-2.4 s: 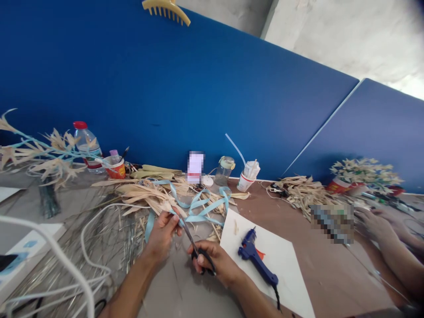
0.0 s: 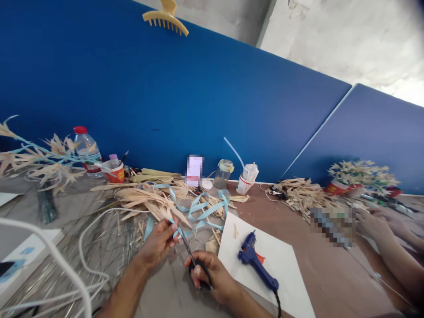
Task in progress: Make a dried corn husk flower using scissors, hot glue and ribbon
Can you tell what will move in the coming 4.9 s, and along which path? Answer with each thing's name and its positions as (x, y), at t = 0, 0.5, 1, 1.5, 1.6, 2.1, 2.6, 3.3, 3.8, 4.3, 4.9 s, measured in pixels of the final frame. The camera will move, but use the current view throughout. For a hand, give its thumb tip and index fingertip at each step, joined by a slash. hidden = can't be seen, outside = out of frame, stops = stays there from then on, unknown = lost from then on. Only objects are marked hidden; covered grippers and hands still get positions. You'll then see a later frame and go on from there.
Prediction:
black-handled scissors: (192, 260) (192, 260) (192, 260) (192, 260) (192, 259) (211, 240) (197, 252) (186, 257) stops
small corn husk flower: (169, 216) (169, 217) (169, 217) (169, 217) (170, 218) (167, 216) (165, 211) (170, 212) (169, 214) (174, 215) (181, 221)
left hand: (180, 223)/(178, 224) (180, 223)/(178, 223) (180, 225)/(178, 224) (180, 225)/(178, 223) (181, 226)/(179, 226) (179, 223)/(177, 225) (178, 217)/(175, 218) (181, 220)/(179, 220) (179, 218)/(176, 220) (184, 223)/(183, 219) (189, 232)/(184, 233)
right hand: (195, 268)/(186, 268) (193, 269)/(185, 268) (193, 269)/(186, 270) (193, 271)/(186, 271) (193, 271)/(185, 270) (210, 241)/(202, 235) (201, 252)/(199, 235) (185, 223)/(187, 234) (178, 227)/(181, 233) (183, 227)/(182, 233) (185, 237)/(184, 239)

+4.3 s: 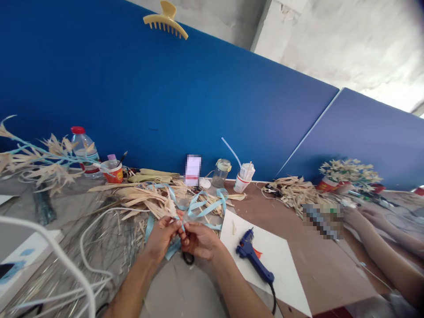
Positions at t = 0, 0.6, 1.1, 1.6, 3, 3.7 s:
small corn husk flower: (174, 214) (181, 219) (178, 217) (180, 220) (178, 218) (177, 215)
left hand: (184, 220)/(183, 217) (190, 230)/(185, 230) (185, 221)/(182, 222) (187, 223)/(181, 228) (183, 221)/(181, 225) (182, 216)/(178, 218)
right hand: (183, 224)/(183, 231) (185, 235)/(185, 236) (190, 223)/(188, 228) (188, 231)/(187, 236) (183, 235)/(184, 241) (184, 229)/(183, 217)

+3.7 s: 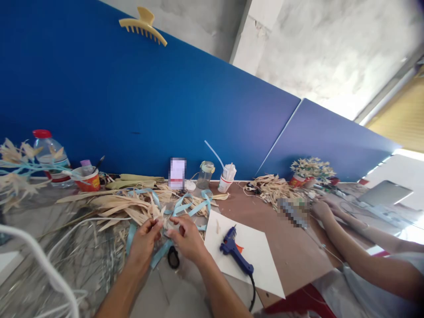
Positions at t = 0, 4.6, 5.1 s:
small corn husk flower: (161, 220) hidden (176, 227)
left hand: (166, 221)/(162, 223) (151, 216)/(151, 220) (167, 227)/(171, 226)

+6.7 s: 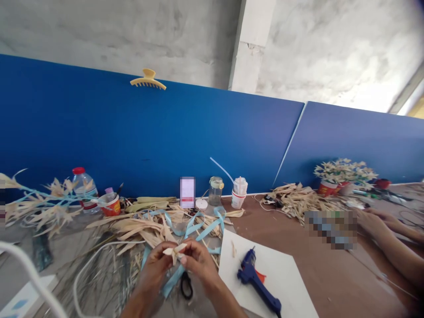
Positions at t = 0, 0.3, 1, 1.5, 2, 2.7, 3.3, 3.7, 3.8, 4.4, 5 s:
small corn husk flower: (175, 253) (175, 254) (176, 259) (175, 252) (178, 257) (183, 256) (183, 255) (183, 253) (182, 256) (182, 252) (184, 257)
left hand: (176, 254)/(176, 250) (177, 255)/(177, 251) (181, 260)/(177, 256) (174, 249)/(171, 249) (177, 251)/(175, 250) (175, 249)/(177, 252) (177, 251)/(178, 250) (177, 250)/(179, 250) (178, 250)/(180, 250) (179, 250)/(179, 250) (184, 255)/(185, 255)
right hand: (181, 260)/(179, 255) (178, 257)/(178, 257) (182, 257)/(181, 259) (186, 248)/(183, 256) (178, 260)/(181, 261) (181, 262)/(184, 260) (181, 262)/(181, 257) (183, 255)/(185, 258) (182, 259)/(185, 260) (185, 251)/(187, 256) (184, 253)/(187, 254)

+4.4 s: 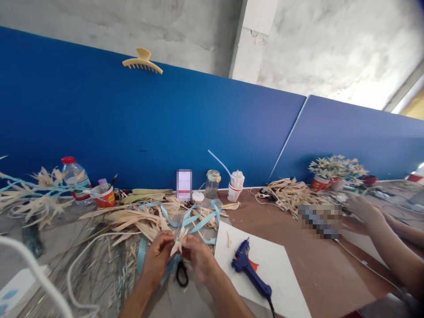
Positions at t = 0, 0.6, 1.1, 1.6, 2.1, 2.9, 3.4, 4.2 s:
small corn husk flower: (178, 243) (180, 247) (180, 250) (170, 239) (176, 239) (174, 237) (182, 240) (181, 241)
left hand: (175, 240)/(175, 241) (179, 246)/(181, 245) (183, 248)/(182, 250) (174, 241)/(172, 243) (179, 245)/(179, 241) (180, 245)/(180, 243) (181, 243)/(182, 245) (176, 241)/(180, 242)
right hand: (181, 242)/(183, 246) (180, 244)/(183, 245) (179, 244)/(183, 248) (183, 236)/(183, 235) (177, 243)/(175, 240) (185, 236)/(185, 233) (186, 241)/(186, 240) (187, 239)/(187, 246)

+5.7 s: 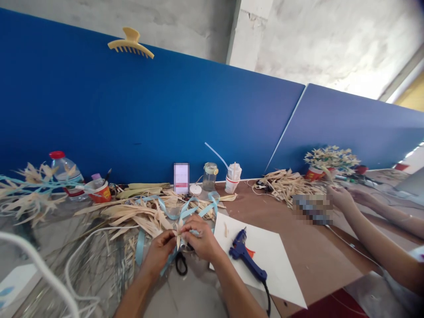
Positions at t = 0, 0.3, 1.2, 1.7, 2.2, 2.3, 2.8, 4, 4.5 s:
small corn husk flower: (179, 234) (181, 237) (180, 237) (178, 232) (176, 230) (176, 229) (187, 216) (193, 178) (192, 180)
left hand: (180, 236)/(180, 240) (178, 236)/(180, 238) (177, 236)/(181, 238) (176, 234)/(177, 235) (178, 234)/(179, 237) (179, 234)/(180, 238) (170, 231)/(173, 227) unknown
right hand: (184, 233)/(179, 235) (185, 233)/(182, 238) (183, 229)/(184, 234) (199, 213)/(190, 223) (178, 233)/(173, 234) (177, 233)/(173, 236) (186, 223)/(184, 227) (195, 181)/(192, 182) (194, 183)/(190, 185)

